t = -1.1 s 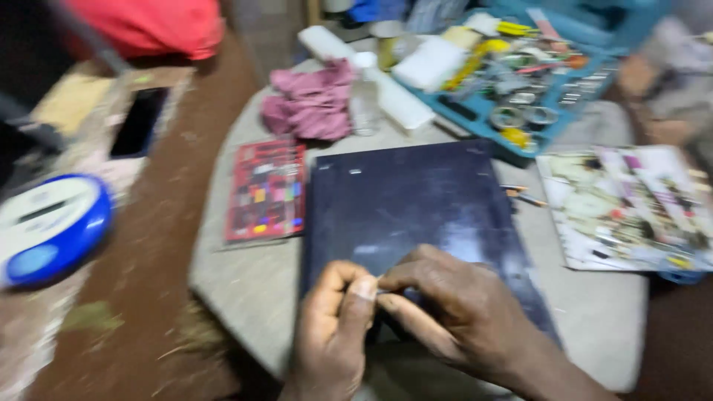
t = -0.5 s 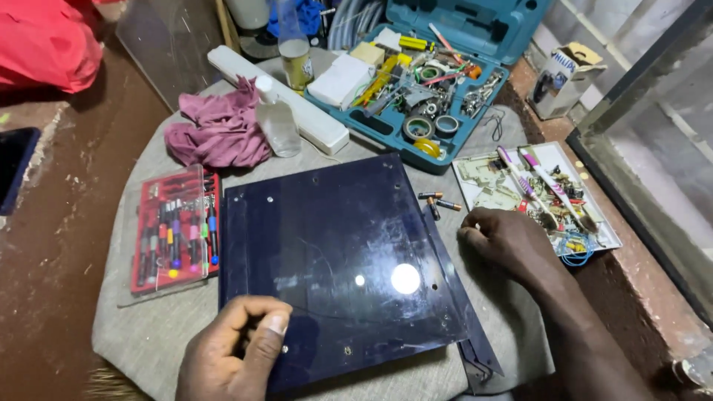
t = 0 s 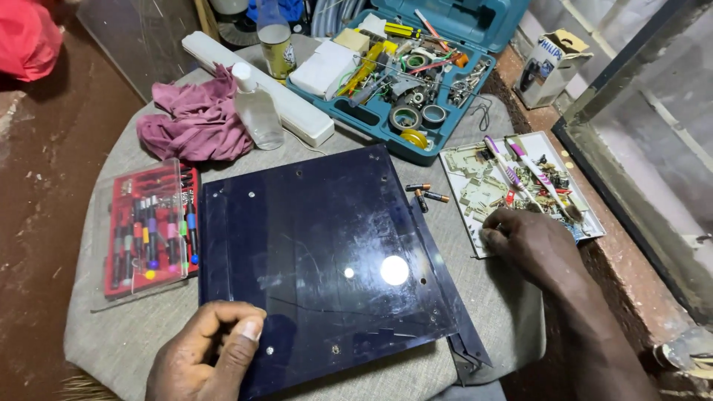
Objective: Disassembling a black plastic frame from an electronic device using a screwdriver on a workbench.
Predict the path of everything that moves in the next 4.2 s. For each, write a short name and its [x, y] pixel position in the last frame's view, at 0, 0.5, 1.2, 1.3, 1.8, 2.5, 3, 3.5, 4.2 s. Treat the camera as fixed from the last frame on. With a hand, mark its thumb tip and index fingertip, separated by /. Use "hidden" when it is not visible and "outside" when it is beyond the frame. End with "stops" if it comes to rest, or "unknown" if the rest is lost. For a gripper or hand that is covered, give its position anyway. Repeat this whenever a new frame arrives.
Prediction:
thin metal screwdriver: hidden [518, 189] [195, 159] [192, 161] [191, 162] [185, 155] [185, 150] [175, 162] [177, 155]
left hand: [255, 321]/[265, 326] [171, 260]/[179, 248] [180, 199]/[215, 181] [199, 194]/[211, 186] [196, 195]/[212, 187] [195, 202]/[215, 187] [196, 191]/[214, 186] [183, 187]/[176, 142] [181, 157]/[163, 117]
right hand: [490, 234]/[484, 233] [489, 191]/[488, 193] [164, 122]/[169, 102] [166, 126]/[170, 108] [162, 126]/[165, 105] [115, 116]/[169, 92] [111, 113]/[161, 83] [134, 135]/[136, 134] [141, 125]/[130, 113]

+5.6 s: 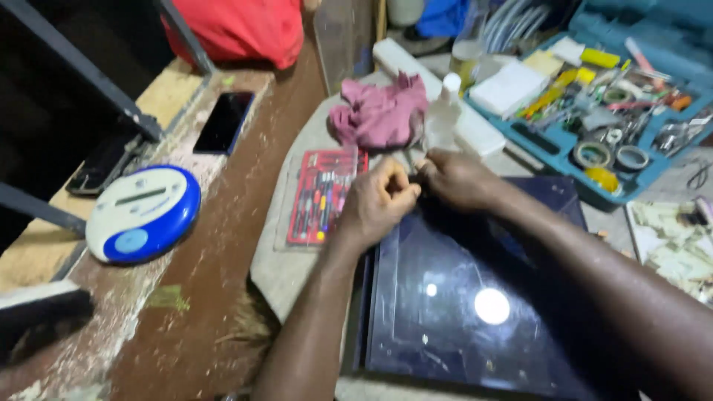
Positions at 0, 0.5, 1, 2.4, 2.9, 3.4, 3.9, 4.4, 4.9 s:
thin metal screwdriver: [410, 160] [431, 164] stops
black plastic frame strip: [382, 278] [382, 278] [382, 278] [382, 254] [359, 261] [569, 298] [620, 327] [614, 322] [617, 316]
left hand: [414, 192]/[402, 187] [390, 194]/[396, 193] [398, 185]/[384, 186] [391, 279]/[364, 256] [356, 256]/[339, 226] [596, 380]/[578, 336] [397, 294]/[377, 247] [396, 208]/[381, 177] [447, 300]/[421, 240]
right hand: [422, 166]/[426, 173] [429, 202]/[434, 206] [428, 208]/[434, 211] [672, 325]/[669, 334] [681, 335]/[680, 330] [592, 395]/[594, 326] [636, 382]/[637, 352] [630, 372]/[636, 354] [634, 366]/[634, 354]

